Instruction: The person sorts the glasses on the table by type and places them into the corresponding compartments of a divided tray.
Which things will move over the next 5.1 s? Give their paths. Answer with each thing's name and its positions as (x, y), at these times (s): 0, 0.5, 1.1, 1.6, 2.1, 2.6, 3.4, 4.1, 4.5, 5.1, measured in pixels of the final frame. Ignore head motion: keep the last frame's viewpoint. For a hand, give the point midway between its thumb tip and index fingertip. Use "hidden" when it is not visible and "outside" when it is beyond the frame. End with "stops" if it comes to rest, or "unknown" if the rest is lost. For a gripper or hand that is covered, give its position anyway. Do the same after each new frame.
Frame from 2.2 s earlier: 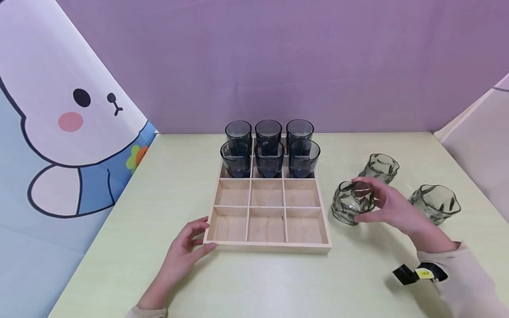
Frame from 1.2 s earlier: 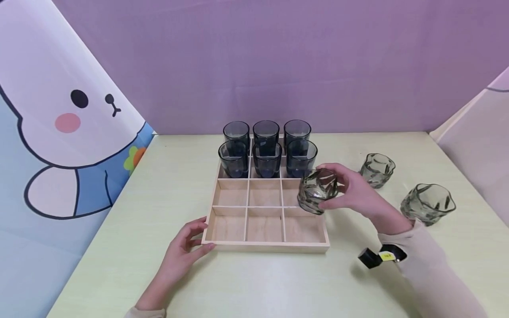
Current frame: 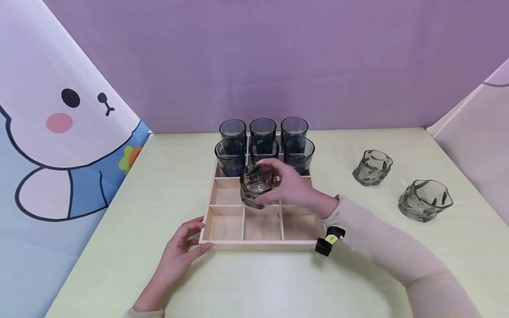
gray twisted glass: (258, 185) (239, 187) (229, 181) (227, 184) (227, 188) stops
right hand: (255, 182) (235, 184) (227, 178) (224, 184) (228, 189) (229, 187) (240, 184) (273, 187) (290, 187) (337, 165)

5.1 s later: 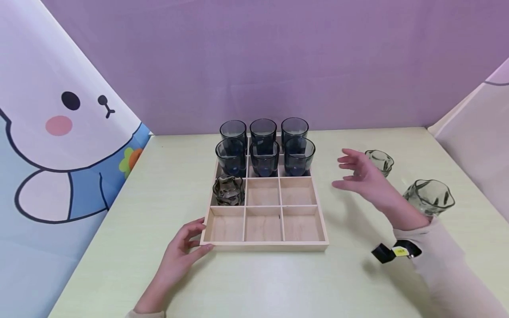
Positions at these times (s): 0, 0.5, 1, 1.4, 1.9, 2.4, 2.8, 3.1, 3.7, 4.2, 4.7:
gray twisted glass: (376, 165) (376, 165) (376, 165) (374, 167) (373, 167) (369, 167) (361, 166) (354, 165) (336, 170) (314, 178) (296, 182)
right hand: (338, 166) (367, 154) (381, 152) (376, 158) (376, 158) (371, 156) (364, 156) (356, 155) (335, 162) (311, 171) (293, 176)

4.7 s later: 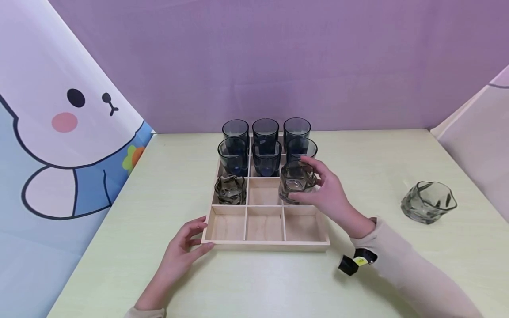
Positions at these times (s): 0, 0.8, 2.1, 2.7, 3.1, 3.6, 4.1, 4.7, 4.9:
gray twisted glass: (297, 182) (273, 183) (264, 189) stops
right hand: (294, 176) (269, 176) (262, 188) (268, 186) (275, 184) (293, 179) (324, 171) (361, 177) (377, 179)

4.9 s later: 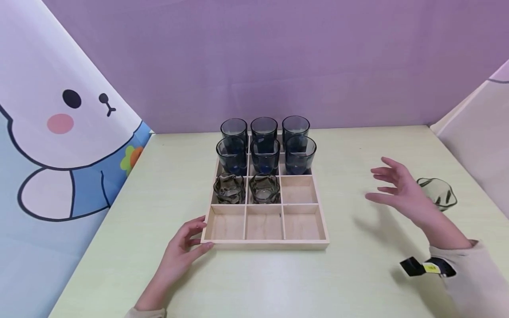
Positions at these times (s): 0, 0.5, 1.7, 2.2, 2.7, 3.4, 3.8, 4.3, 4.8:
gray twisted glass: (432, 197) (432, 197) (428, 199) (427, 199) (420, 196) (391, 188) (371, 185) (353, 184) (341, 183)
right hand: (377, 176) (421, 175) (433, 189) (429, 189) (422, 187) (389, 181) (369, 181) (350, 181) (335, 180)

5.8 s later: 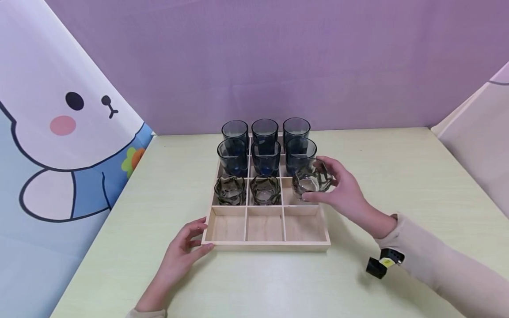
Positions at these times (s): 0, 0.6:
right hand: (309, 176) (301, 184)

